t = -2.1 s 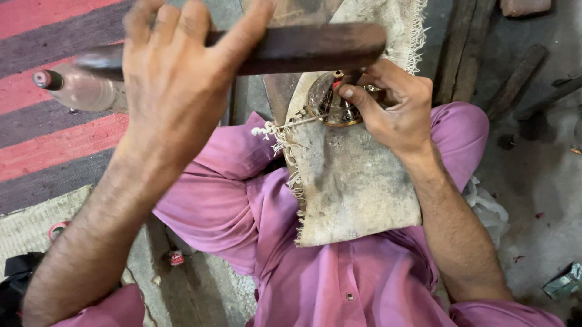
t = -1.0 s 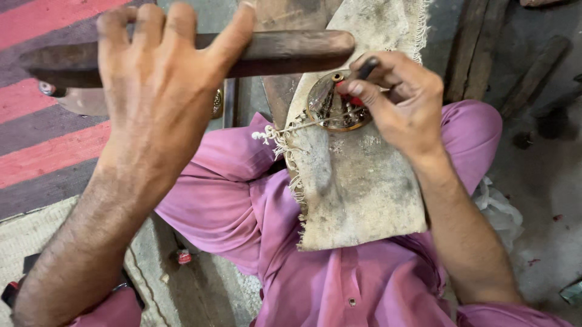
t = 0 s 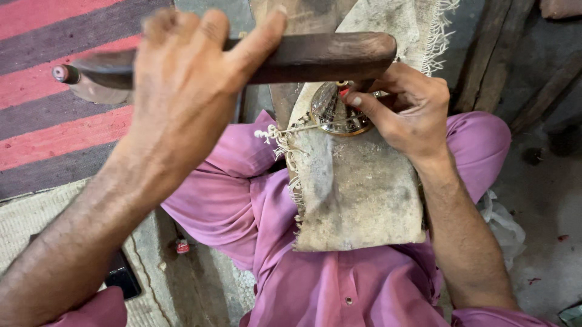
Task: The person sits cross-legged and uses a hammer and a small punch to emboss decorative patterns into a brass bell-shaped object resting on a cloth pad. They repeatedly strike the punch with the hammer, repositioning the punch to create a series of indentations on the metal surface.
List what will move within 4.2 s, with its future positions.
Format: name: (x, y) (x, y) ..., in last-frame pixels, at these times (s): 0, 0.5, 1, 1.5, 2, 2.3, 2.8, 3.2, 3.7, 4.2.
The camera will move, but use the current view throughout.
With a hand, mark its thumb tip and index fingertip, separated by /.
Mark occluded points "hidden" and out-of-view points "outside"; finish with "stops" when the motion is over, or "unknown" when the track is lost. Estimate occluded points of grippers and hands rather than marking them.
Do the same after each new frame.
dark wooden mallet stick: (235, 62) (273, 53) (251, 59) (241, 50) (260, 42) (225, 51) (269, 51) (257, 55) (276, 43) (281, 28)
metal punch with red band: (355, 91) (359, 89) (361, 89) (365, 84) (366, 85) (380, 75) (385, 66) (383, 75) (389, 71) (390, 70)
left hand: (241, 63)/(281, 7) (247, 61)/(284, 11) (242, 50)/(286, 10) (242, 49)/outside (256, 32)/outside (238, 59)/outside (281, 69)/outside (283, 49)/outside (285, 42)/outside (291, 40)/outside
right hand: (356, 93)/(359, 76) (360, 92)/(362, 78) (361, 95)/(364, 82) (367, 87)/(367, 72) (368, 89)/(370, 75) (377, 80)/(377, 63) (386, 73)/(387, 55) (385, 75)/(388, 59) (389, 78)/(391, 61) (389, 77)/(390, 56)

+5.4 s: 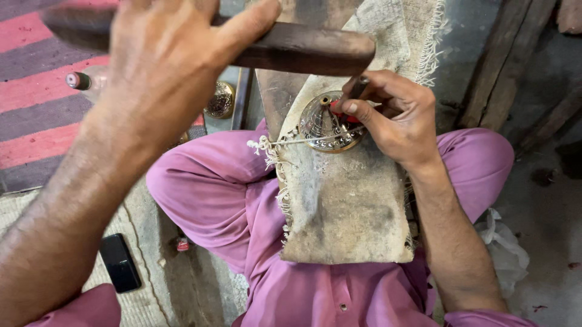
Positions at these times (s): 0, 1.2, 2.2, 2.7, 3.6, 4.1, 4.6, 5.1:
dark wooden mallet stick: (211, 40) (263, 211) (263, 211) (263, 211) (256, 223) (237, 139) (229, 95) (239, 93)
metal punch with red band: (350, 98) (444, 80) (455, 105) (455, 112) (273, 146) (239, 144) (251, 137) (250, 133)
brass bell-shaped cone: (331, 124) (360, 101) (363, 97) (363, 103) (332, 118) stops
left hand: (232, 53)/(259, 2) (395, 161)/(353, 97) (389, 198)/(372, 130) (373, 210)/(354, 194) (219, 277)/(215, 242) (145, 196)/(112, 151) (94, 126)/(74, 77) (98, 120)/(79, 75)
right hand: (347, 104)/(348, 87) (465, 66)/(473, 51) (478, 91)/(485, 77) (481, 95)/(489, 79) (269, 149)/(272, 125) (238, 144)/(241, 122) (249, 135)/(253, 119) (247, 135)/(251, 114)

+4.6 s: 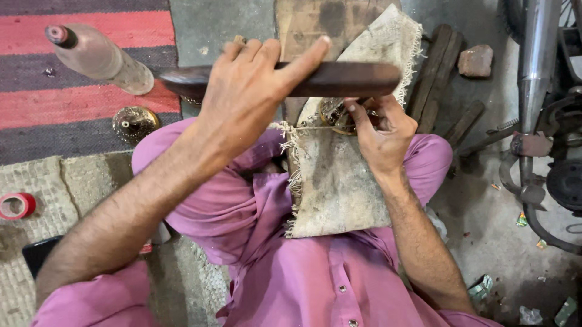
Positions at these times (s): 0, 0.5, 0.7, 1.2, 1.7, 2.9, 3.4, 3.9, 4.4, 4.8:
dark wooden mallet stick: (282, 80) (291, 79) (300, 75) (270, 68) (267, 63) (287, 98) (308, 59) (281, 67) (291, 64) (290, 57)
metal punch with red band: (356, 104) (358, 100) (358, 99) (363, 104) (371, 102) (381, 95) stops
left hand: (276, 77)/(321, 38) (279, 73)/(322, 38) (283, 75)/(326, 34) (292, 72)/(336, 28) (280, 62)/(332, 25) (339, 122)/(324, 87) (322, 81)/(360, 32) (320, 63)/(365, 34) (319, 57)/(363, 36) (317, 50)/(366, 30)
right hand: (353, 102)/(362, 91) (355, 102)/(365, 87) (355, 103)/(362, 87) (358, 103)/(363, 93) (365, 104)/(374, 83) (378, 98)/(383, 82) (377, 103)/(384, 88) (378, 102)/(385, 89) stops

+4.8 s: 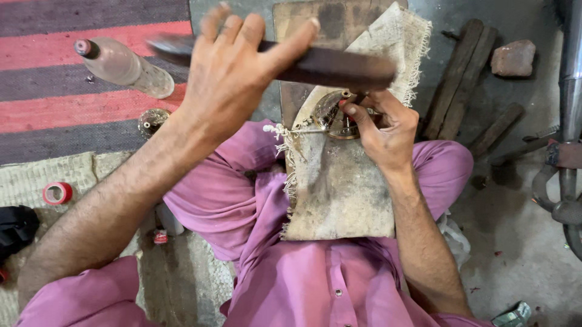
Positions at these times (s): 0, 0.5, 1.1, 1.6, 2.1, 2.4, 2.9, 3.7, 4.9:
dark wooden mallet stick: (273, 61) (298, 57) (266, 64) (313, 49) (315, 59) (300, 56) (310, 52) (326, 41) (327, 54)
metal punch with red band: (350, 103) (358, 100) (367, 99) (372, 94) (370, 98) (368, 98) (371, 96) (378, 92) (385, 87)
left hand: (259, 56)/(304, 33) (273, 73)/(316, 14) (258, 70)/(293, 33) (299, 71)/(326, 13) (293, 63)/(343, 23) (298, 53)/(344, 21) (297, 47)/(344, 21) (301, 58)/(348, 6) (313, 76)/(342, 23)
right hand: (349, 106)/(355, 95) (353, 103)/(360, 88) (365, 99)/(367, 84) (369, 100)/(374, 84) (368, 102)/(373, 86) (369, 100)/(373, 86) (370, 101)/(373, 86) (377, 96)/(379, 81) (385, 89)/(385, 77)

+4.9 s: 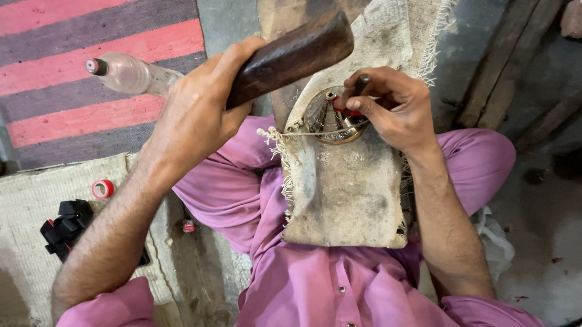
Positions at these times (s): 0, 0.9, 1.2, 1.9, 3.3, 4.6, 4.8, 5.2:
dark wooden mallet stick: (255, 76) (259, 64) (275, 52) (252, 62) (224, 60) (212, 241) (217, 252) (226, 261)
metal punch with red band: (351, 97) (349, 101) (351, 95) (351, 97) (380, 78) hidden hidden hidden
left hand: (247, 99)/(259, 42) (249, 72)/(286, 22) (255, 70)/(284, 15) (254, 62)/(291, 13) (227, 71)/(261, 18) (238, 252)/(220, 241) (242, 264)/(223, 249) (252, 274)/(232, 261)
right hand: (351, 100)/(351, 85) (353, 102)/(352, 88) (351, 103)/(351, 84) (352, 103)/(350, 87) (385, 73)/(383, 60) (404, 122)/(398, 124) (408, 124)/(404, 121) (414, 124)/(407, 116)

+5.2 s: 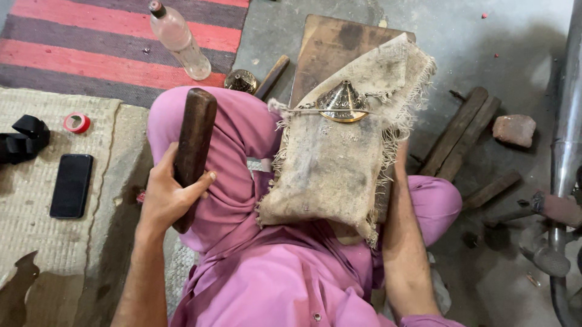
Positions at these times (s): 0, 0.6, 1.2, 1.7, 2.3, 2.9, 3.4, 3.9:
dark wooden mallet stick: (191, 159) (195, 157) (188, 133) (184, 105) (195, 99) (267, 110) stops
left hand: (213, 175)/(199, 155) (215, 173)/(201, 154) (208, 145)/(195, 131) (201, 114)/(191, 103) (198, 89)/(199, 88) (279, 102)/(278, 85) (355, 140)/(374, 121) (371, 140)/(386, 120)
right hand: (385, 117)/(380, 112) (369, 120)/(356, 119) (361, 142)/(353, 141) (353, 104)/(346, 104) (347, 81)/(342, 81) (353, 98)/(349, 97) (361, 150)/(359, 149) (373, 180)/(372, 177)

